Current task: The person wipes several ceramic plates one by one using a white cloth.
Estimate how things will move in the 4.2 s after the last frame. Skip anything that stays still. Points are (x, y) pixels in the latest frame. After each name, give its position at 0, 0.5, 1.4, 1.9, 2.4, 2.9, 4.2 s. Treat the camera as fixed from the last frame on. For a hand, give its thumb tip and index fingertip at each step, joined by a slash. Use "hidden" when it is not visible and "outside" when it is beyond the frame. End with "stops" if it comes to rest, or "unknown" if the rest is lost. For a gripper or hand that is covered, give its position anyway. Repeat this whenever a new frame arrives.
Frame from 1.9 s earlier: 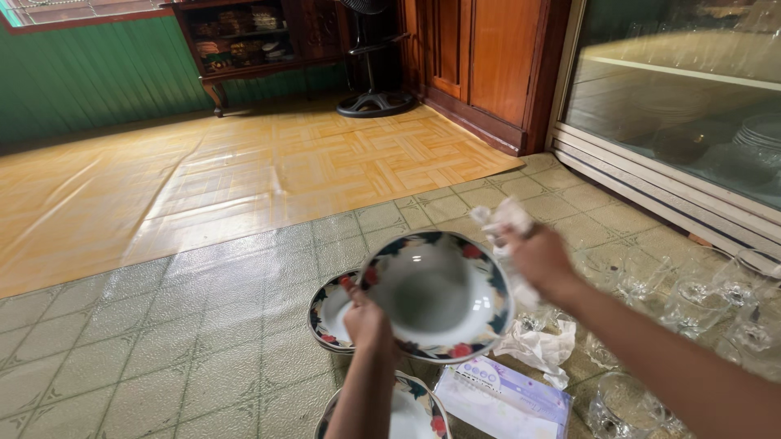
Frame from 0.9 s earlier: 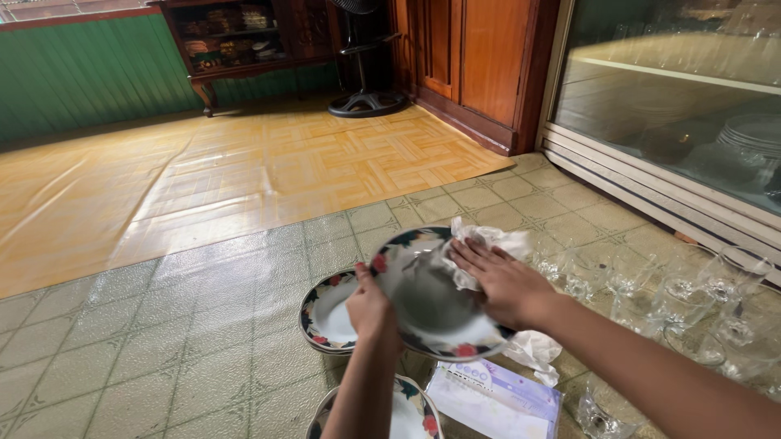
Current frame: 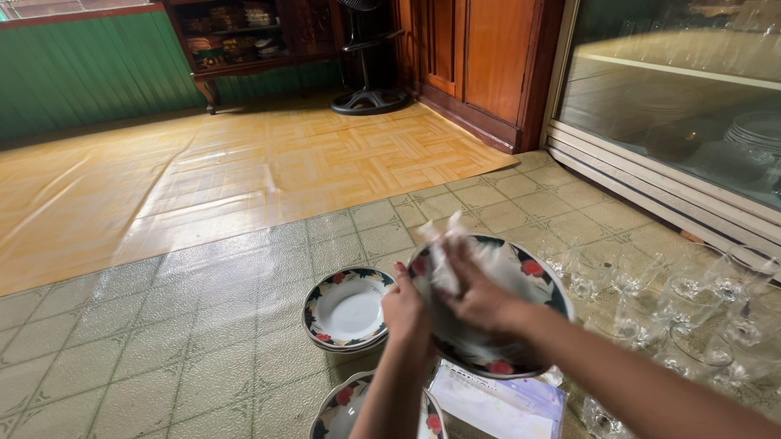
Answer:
white wiping cloth: (461, 256) (476, 296) (439, 264) (403, 273) (408, 285) (406, 283) (406, 352)
floral-rimmed white ceramic plate: (491, 305) (400, 285) (370, 278) (345, 290) (349, 296) (348, 294) (344, 306)
left hand: (399, 265)/(422, 292) (322, 273)/(351, 282) (312, 273)/(322, 281) (305, 310)/(306, 307) (314, 315)/(308, 303) (317, 316)/(307, 305) (341, 370)/(314, 362)
right hand: (437, 290)/(437, 237) (473, 320)/(450, 294) (417, 264)/(420, 271) (390, 268)/(398, 279) (393, 281)/(407, 288) (394, 282)/(407, 288) (390, 338)/(402, 334)

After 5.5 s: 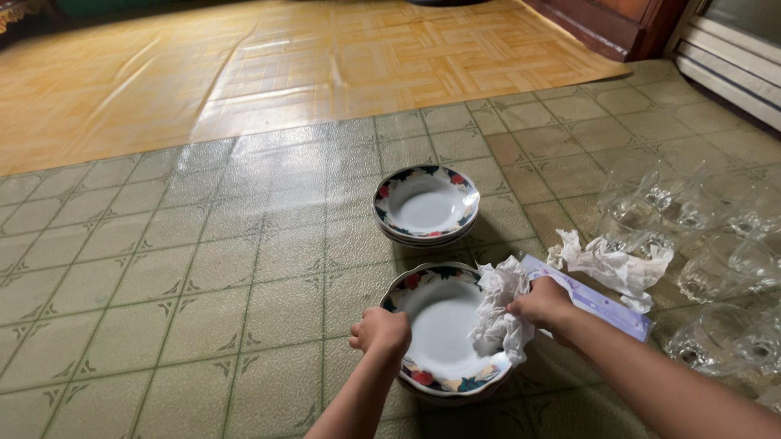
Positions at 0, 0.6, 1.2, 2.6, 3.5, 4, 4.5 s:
white wiping cloth: (503, 307) (574, 179) (541, 169) (588, 185) (579, 184) (526, 219) (584, 207)
floral-rimmed white ceramic plate: (449, 328) (493, 223) (576, 198) (532, 213) (550, 222) (541, 221) (554, 224)
left hand: (397, 320)/(369, 321) (425, 195)/(433, 197) (506, 155)/(510, 153) (467, 166)/(471, 166) (484, 170)/(489, 170) (474, 184)/(481, 182) (492, 171)/(500, 171)
right hand: (510, 308)/(518, 305) (590, 178)/(598, 182) (546, 223)/(535, 217) (616, 220)/(575, 215) (587, 203)/(580, 176) (590, 259)/(527, 235) (580, 211)/(576, 168)

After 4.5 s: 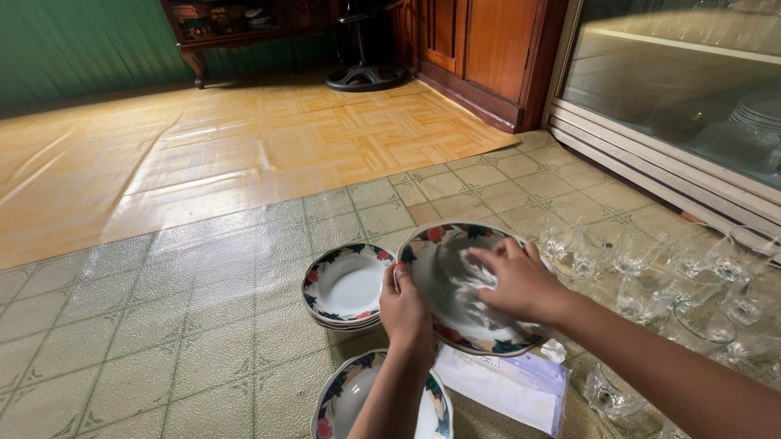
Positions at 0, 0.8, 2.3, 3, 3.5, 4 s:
white wiping cloth: (483, 283) (457, 330) (487, 266) (469, 252) (552, 236) (531, 241)
floral-rimmed white ceramic plate: (473, 288) (464, 288) (479, 293) (456, 270) (478, 290) (480, 299)
left hand: (398, 263)/(407, 259) (385, 261)/(401, 264) (397, 255)/(409, 266) (390, 246)/(415, 259) (397, 265)/(417, 279) (389, 240)/(422, 269)
right hand: (479, 289)/(472, 248) (509, 330)/(470, 328) (522, 288)/(476, 272) (485, 281)/(475, 276) (529, 231)/(516, 242) (527, 247)/(529, 267)

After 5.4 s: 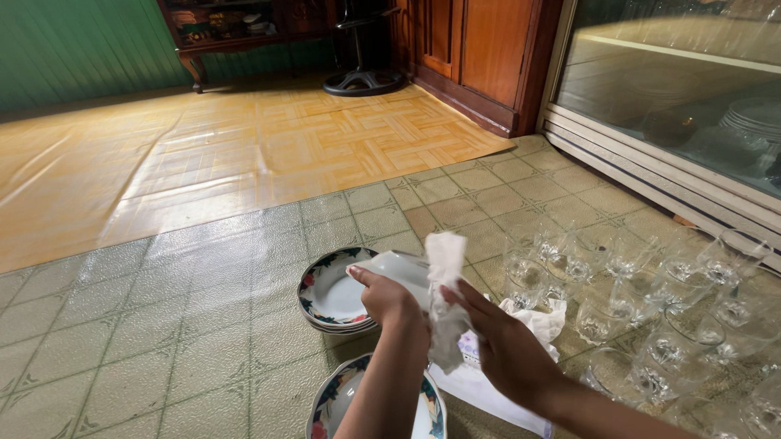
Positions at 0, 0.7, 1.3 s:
white wiping cloth: (445, 293) (445, 271) (438, 272)
floral-rimmed white ceramic plate: (408, 280) (476, 337) (466, 329)
left hand: (351, 268)/(389, 279) (432, 248)/(443, 289) (384, 247)/(432, 255)
right hand: (489, 334)/(449, 291) (475, 305)/(459, 305) (457, 301)/(419, 269)

